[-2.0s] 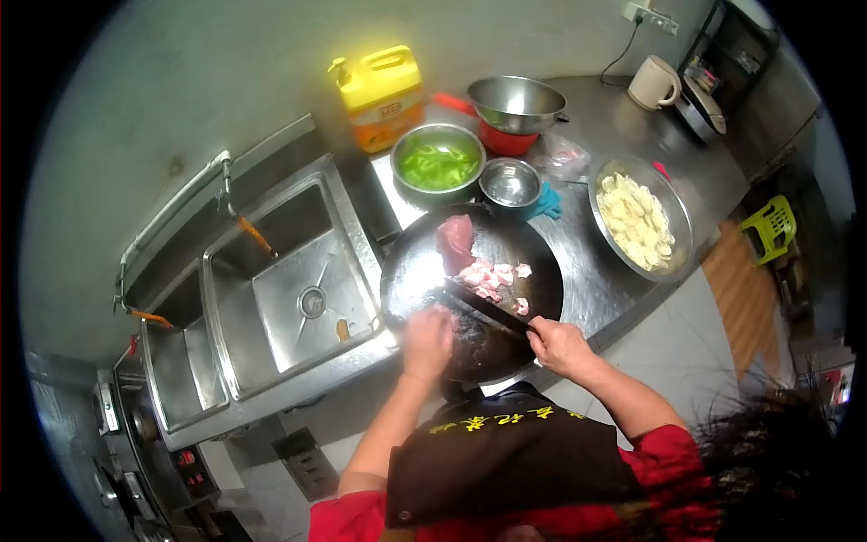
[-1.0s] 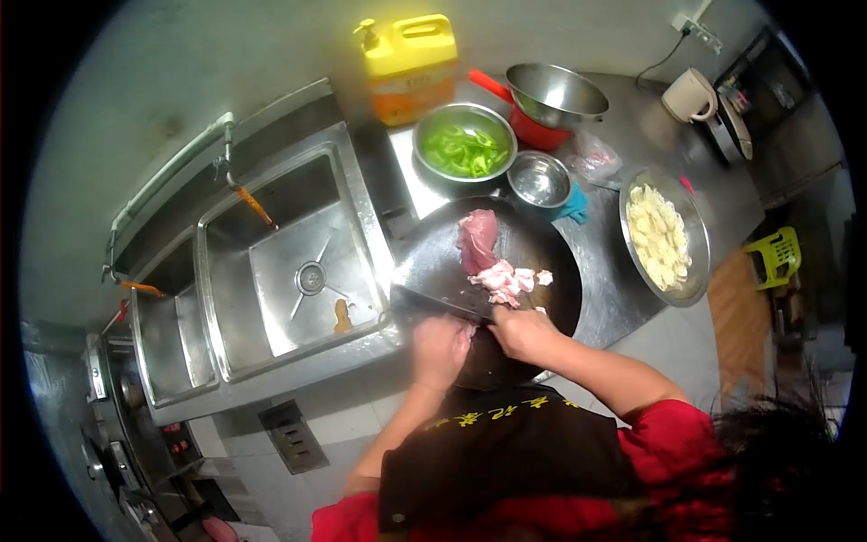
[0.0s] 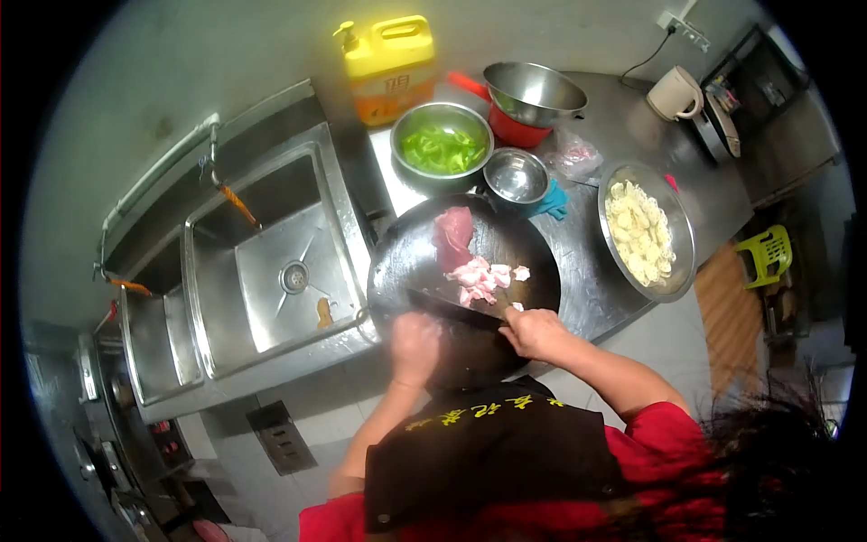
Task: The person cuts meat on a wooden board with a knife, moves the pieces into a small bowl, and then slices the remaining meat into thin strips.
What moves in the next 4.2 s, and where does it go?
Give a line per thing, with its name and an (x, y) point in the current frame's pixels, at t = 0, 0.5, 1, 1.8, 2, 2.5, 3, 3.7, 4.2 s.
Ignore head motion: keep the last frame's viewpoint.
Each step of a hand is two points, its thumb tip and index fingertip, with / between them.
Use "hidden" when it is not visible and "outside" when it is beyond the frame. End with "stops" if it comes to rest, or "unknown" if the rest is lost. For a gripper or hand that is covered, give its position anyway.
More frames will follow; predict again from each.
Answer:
cleaver with dark handle: (458, 312) (508, 288) (480, 294) (507, 304) (510, 301) (515, 301) (517, 306) (507, 326) (496, 319)
strip of fatty pork: (438, 327) (498, 315) (491, 320) (476, 327) (478, 331) (492, 336) (490, 330) (489, 341) (493, 338)
left hand: (431, 332)/(430, 326) (492, 326)/(492, 317) (488, 325)/(485, 319) (477, 327)/(472, 321) (471, 324)/(466, 314) (500, 345)/(494, 330) (492, 345)/(489, 331) stops
right hand: (503, 331)/(515, 322) (557, 304)/(566, 296) (529, 314)/(530, 304) (552, 325)/(556, 316) (553, 324)/(560, 313) (558, 326)/(564, 319) (560, 328)/(566, 321) (561, 335)/(559, 325) (543, 330)/(550, 320)

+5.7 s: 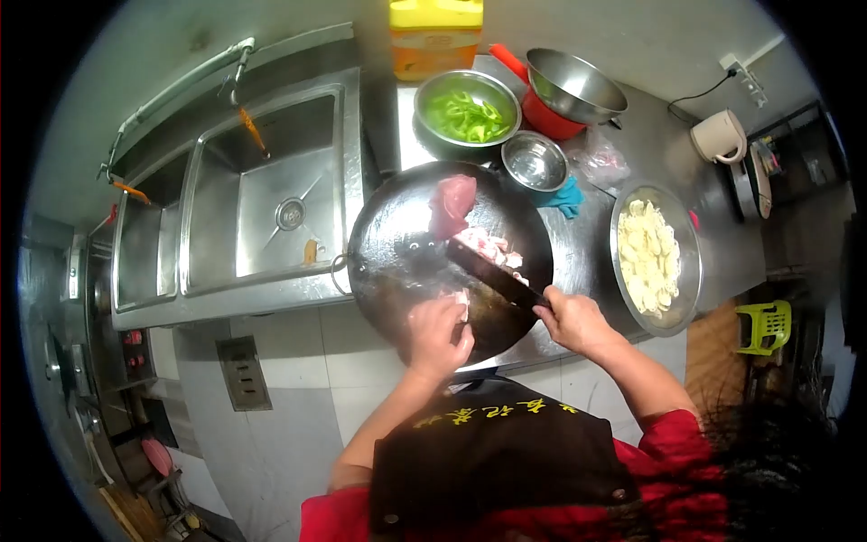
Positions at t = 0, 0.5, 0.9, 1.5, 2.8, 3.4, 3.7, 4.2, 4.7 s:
cleaver with dark handle: (493, 275) (488, 312) (480, 303) (487, 276) (448, 285) (444, 291) (490, 258) (504, 301) (447, 272)
strip of fatty pork: (459, 304) (461, 316) (463, 314) (460, 308) (466, 312) (472, 322) (476, 302) stops
left hand: (460, 326)/(462, 309) (456, 328)/(463, 316) (457, 326)/(463, 317) (464, 326)/(463, 314) (463, 325)/(466, 319) (466, 334)/(472, 331) (477, 319)/(478, 302) (472, 321)/(479, 306) (469, 315)/(473, 305)
right hand: (537, 310)/(552, 305) (538, 334)/(550, 326) (524, 327)/(539, 319) (528, 312)/(543, 309) (489, 310)/(503, 298) (490, 316)/(499, 305) (532, 296)/(544, 291) (554, 333)/(568, 329) (488, 298)/(502, 289)

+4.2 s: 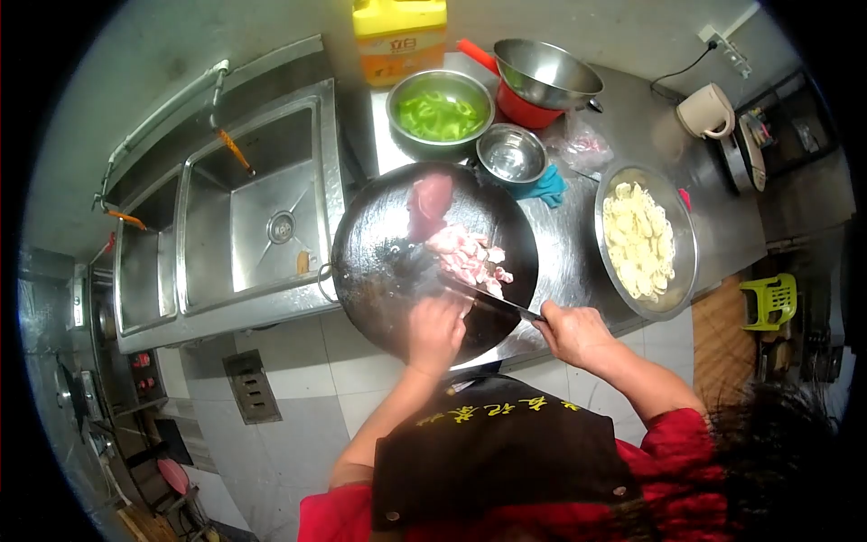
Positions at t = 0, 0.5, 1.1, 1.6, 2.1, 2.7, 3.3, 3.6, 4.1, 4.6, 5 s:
cleaver with dark handle: (485, 297) (427, 272) (481, 293) (459, 279) (510, 277) (518, 280) (503, 287) (485, 289) (479, 300) (463, 274) (427, 263)
strip of fatty pork: (461, 308) (455, 304) (458, 309) (449, 307) (456, 292) (454, 288) (455, 295) stops
left hand: (456, 319)/(460, 304) (453, 313)/(455, 303) (452, 317)/(456, 308) (443, 314)/(444, 305) (434, 305)/(421, 290) (457, 307)/(457, 301) (452, 302)/(444, 286) (449, 312)/(450, 300) (451, 307)/(454, 295) stops
right hand: (539, 325)/(553, 320) (470, 295)/(484, 285) (527, 320)/(540, 311) (497, 304)/(506, 295) (537, 309)/(542, 313) (543, 316)/(546, 322) (538, 323)/(548, 323) (534, 332)/(546, 328) (530, 335)/(540, 333) (501, 306)/(512, 299) (468, 297)/(481, 289)

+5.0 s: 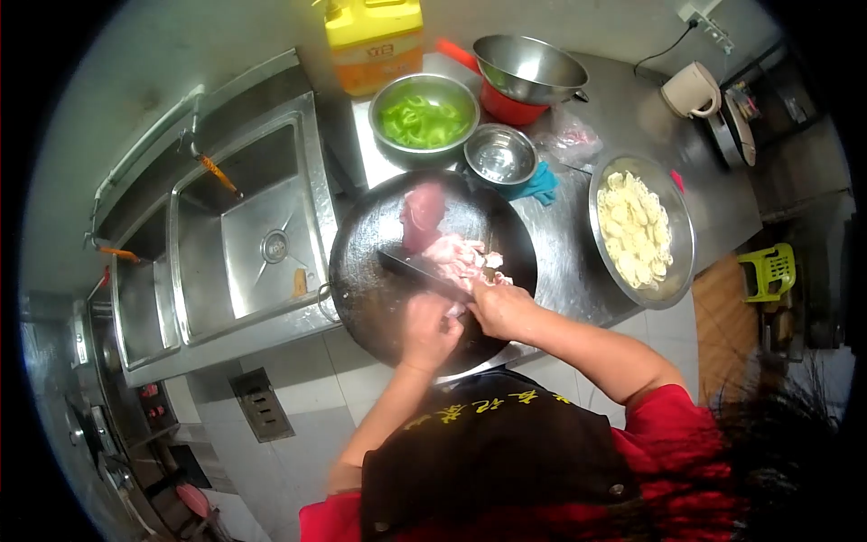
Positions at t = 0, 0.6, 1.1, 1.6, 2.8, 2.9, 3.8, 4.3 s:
cleaver with dark handle: (425, 276) (469, 279) (472, 307) (421, 282) (473, 294) (474, 309) (457, 284) (466, 317)
strip of fatty pork: (455, 309) (446, 307) (455, 317) (451, 314) (440, 310) (444, 316) (437, 315) (445, 321)
left hand: (449, 316)/(450, 306) (448, 322)/(450, 307) (447, 324)/(448, 313) (446, 321)/(447, 312) (437, 332)/(436, 324) (446, 325)/(445, 316) (440, 331)/(444, 323) (439, 327)/(439, 321)
right hand: (469, 307)/(482, 298) (510, 314)/(524, 306) (526, 336)/(537, 328) (470, 312)/(480, 302) (522, 328)/(534, 322) (520, 335)/(531, 329) (504, 313)/(515, 300) (518, 340)/(529, 331)

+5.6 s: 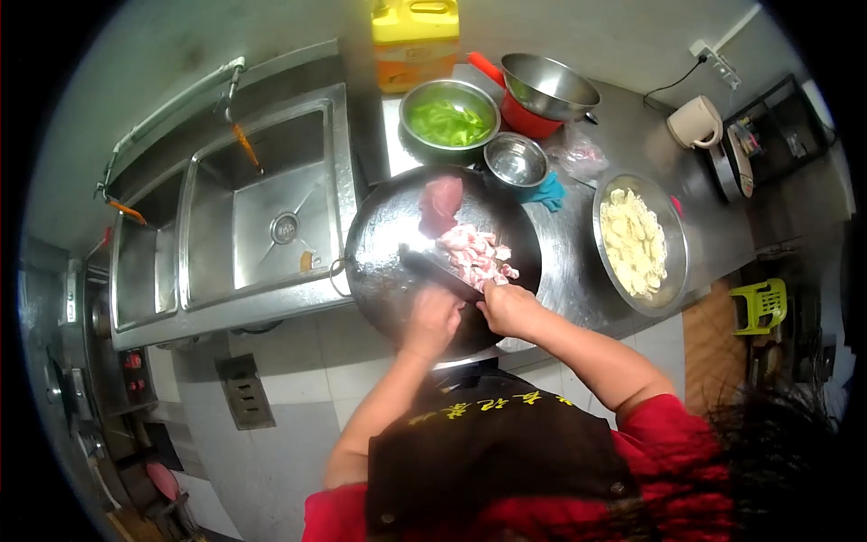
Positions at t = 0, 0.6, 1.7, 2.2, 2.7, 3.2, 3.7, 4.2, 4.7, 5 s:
cleaver with dark handle: (442, 275) (525, 266) (518, 277) (550, 167) (565, 161) (579, 220) (580, 231) (581, 242) (562, 251) (547, 260)
pile of fatty pork slices: (477, 255) (475, 259) (495, 264) (523, 156) (512, 164) stops
piece of lean red meat: (436, 214) (436, 214) (436, 214) (436, 214) (436, 214) (436, 214) (436, 214) (436, 214) (440, 211) (470, 270)
left hand: (453, 309)/(456, 306) (460, 284)/(461, 271) (516, 266)/(504, 236) (538, 149)/(532, 132) (517, 139)/(516, 139) (490, 295)/(479, 249) (490, 282)/(489, 245) (320, 240)/(297, 224) (449, 220)/(451, 210) (480, 311)/(486, 302)
right hand: (479, 306)/(492, 299) (534, 307)/(540, 316) (519, 309)/(522, 315) (554, 207)/(555, 212) (576, 201)/(579, 203) (589, 261)/(591, 266) unknown

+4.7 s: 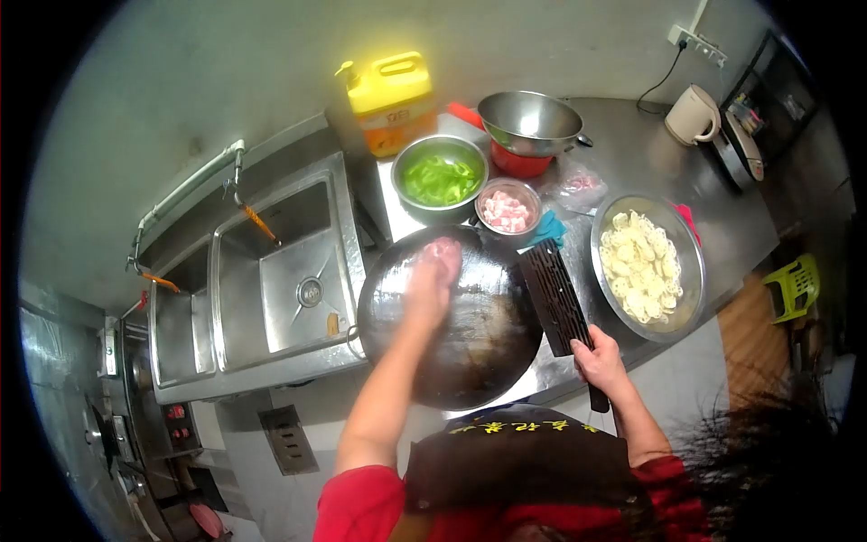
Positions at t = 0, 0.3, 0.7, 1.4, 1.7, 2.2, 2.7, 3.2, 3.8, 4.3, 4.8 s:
cleaver with dark handle: (555, 298) (543, 308) (515, 313) (512, 318) (486, 337) (483, 330) (508, 307) (524, 304) (491, 344) stops
piece of lean red meat: (436, 274) (471, 326) (477, 320) (468, 339) (467, 341) (464, 342) (470, 336) (471, 334) (468, 333) (470, 325) (468, 321)
left hand: (443, 283)/(442, 275) (480, 366)/(484, 358) (477, 331)/(466, 318) (457, 328)/(450, 320) (464, 343)/(462, 323) (466, 340)/(464, 312) (463, 338)/(455, 327) (472, 363)/(481, 350) (459, 366)/(468, 353) (477, 352)/(479, 330) (473, 351)/(476, 325)
right hand: (573, 341)/(577, 347) (570, 348)/(578, 354) (551, 350)/(555, 347) (553, 358)/(549, 346) (540, 373)/(532, 352) (539, 358)/(528, 336) (556, 343)/(547, 332) (570, 351)/(563, 339) (540, 364)/(530, 347) (547, 371)/(533, 346) (550, 363)/(531, 338)

